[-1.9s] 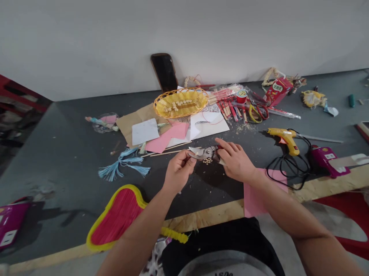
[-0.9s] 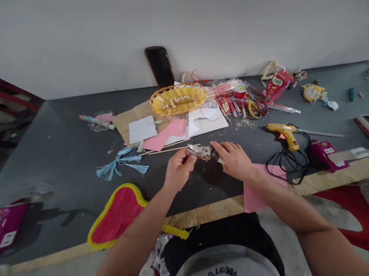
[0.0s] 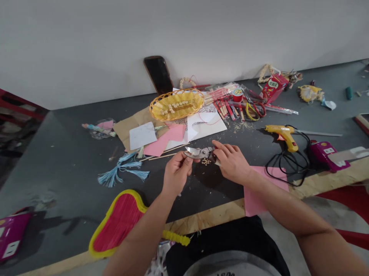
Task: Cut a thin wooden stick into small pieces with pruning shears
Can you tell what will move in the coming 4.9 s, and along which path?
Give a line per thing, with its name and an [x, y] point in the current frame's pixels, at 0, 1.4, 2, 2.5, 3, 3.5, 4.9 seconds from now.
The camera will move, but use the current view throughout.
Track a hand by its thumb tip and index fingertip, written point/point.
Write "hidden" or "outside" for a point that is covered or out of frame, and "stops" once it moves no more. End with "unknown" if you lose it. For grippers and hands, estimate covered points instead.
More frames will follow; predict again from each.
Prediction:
left hand: [192, 156]/[194, 160] [194, 157]/[195, 160] [195, 157]/[195, 160] [195, 156]/[196, 160] [196, 158]/[197, 162] [196, 165]/[193, 170] [194, 157]/[196, 159]
right hand: [220, 160]/[212, 153] [220, 160]/[214, 156] [221, 162]/[208, 145] [220, 160]/[209, 146] [223, 163]/[208, 144] [223, 164]/[208, 147] [222, 161]/[214, 156]

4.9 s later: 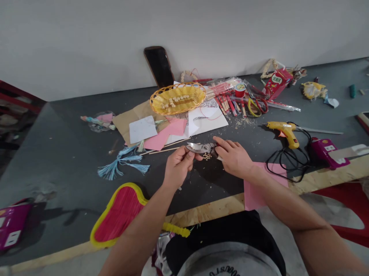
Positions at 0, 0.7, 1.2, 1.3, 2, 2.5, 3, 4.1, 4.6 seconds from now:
pruning shears with red and black handles: [213, 150] [213, 151] [214, 153] [214, 153] [216, 156] [231, 131] [229, 141] stops
thin wooden stick: [188, 152] [189, 153] [190, 154] [190, 154] [193, 157] [167, 142] [161, 142] [185, 146] [202, 155]
left hand: [195, 151]/[196, 154] [197, 153]/[199, 155] [196, 155]/[200, 160] [197, 156]/[200, 161] [198, 157]/[201, 162] [174, 139]/[174, 142] [164, 136]/[167, 139] [194, 147]/[192, 144] [199, 158]/[205, 156]
right hand: [222, 156]/[215, 151] [224, 158]/[211, 143] [225, 161]/[211, 144] [225, 161]/[211, 144] [222, 160]/[210, 149] [227, 142]/[231, 128] [199, 143]/[191, 142] [217, 150]/[213, 151] [219, 151]/[209, 150]

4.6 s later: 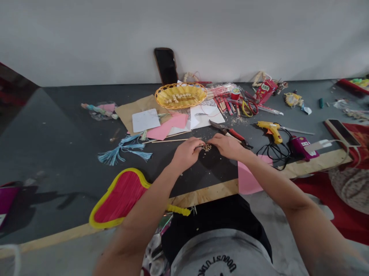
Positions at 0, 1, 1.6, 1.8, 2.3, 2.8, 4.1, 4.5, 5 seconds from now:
pruning shears with red and black handles: [229, 133] [229, 133] [228, 129] [234, 117] [216, 124] [209, 133] [210, 137] stops
thin wooden stick: [201, 146] [188, 134] [190, 134] [189, 133] [190, 134] [189, 132] [190, 138] stops
left hand: [199, 148]/[204, 146] [191, 133]/[193, 134] [194, 134]/[191, 135] [194, 133]/[192, 134] [194, 133]/[191, 135] [193, 131]/[190, 137] [194, 136]/[193, 143] [195, 137]/[194, 142] [194, 139]/[194, 145]
right hand: [217, 143]/[207, 142] [215, 131]/[214, 130] [227, 133]/[230, 135] [232, 118]/[232, 124] [221, 137]/[216, 134] [216, 143]/[211, 141] [213, 145]/[211, 130] [216, 144]/[211, 131] [214, 146]/[209, 129]

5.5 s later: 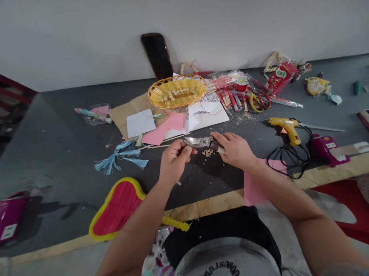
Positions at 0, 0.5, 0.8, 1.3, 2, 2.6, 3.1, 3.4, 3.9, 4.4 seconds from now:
right hand: [218, 148]/[212, 134] [220, 148]/[214, 144] [221, 148]/[214, 144] [217, 149]/[212, 136] [219, 148]/[213, 143] [217, 149]/[211, 134] [218, 148]/[210, 134] [216, 147]/[213, 142] [218, 149]/[214, 145] [215, 150]/[212, 141]

